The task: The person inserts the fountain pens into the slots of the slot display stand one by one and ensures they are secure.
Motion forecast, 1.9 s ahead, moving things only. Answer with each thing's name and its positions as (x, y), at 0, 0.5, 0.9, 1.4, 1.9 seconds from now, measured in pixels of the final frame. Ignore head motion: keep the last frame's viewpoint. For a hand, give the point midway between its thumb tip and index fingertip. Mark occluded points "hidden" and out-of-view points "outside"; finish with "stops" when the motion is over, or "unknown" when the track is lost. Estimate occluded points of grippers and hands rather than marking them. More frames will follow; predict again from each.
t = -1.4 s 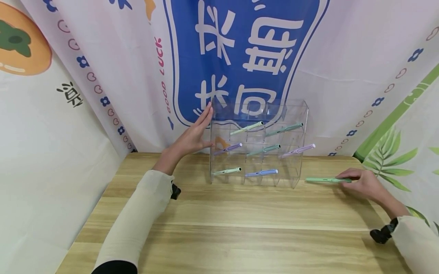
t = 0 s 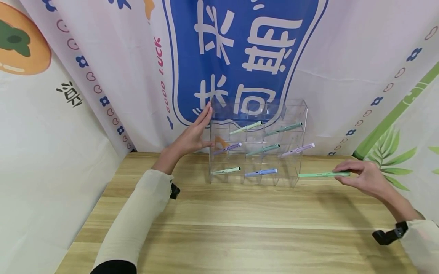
green fountain pen: (324, 174) (315, 171) (306, 170) (299, 170) (297, 173)
right hand: (329, 175) (319, 172) (310, 170) (301, 172) (296, 174)

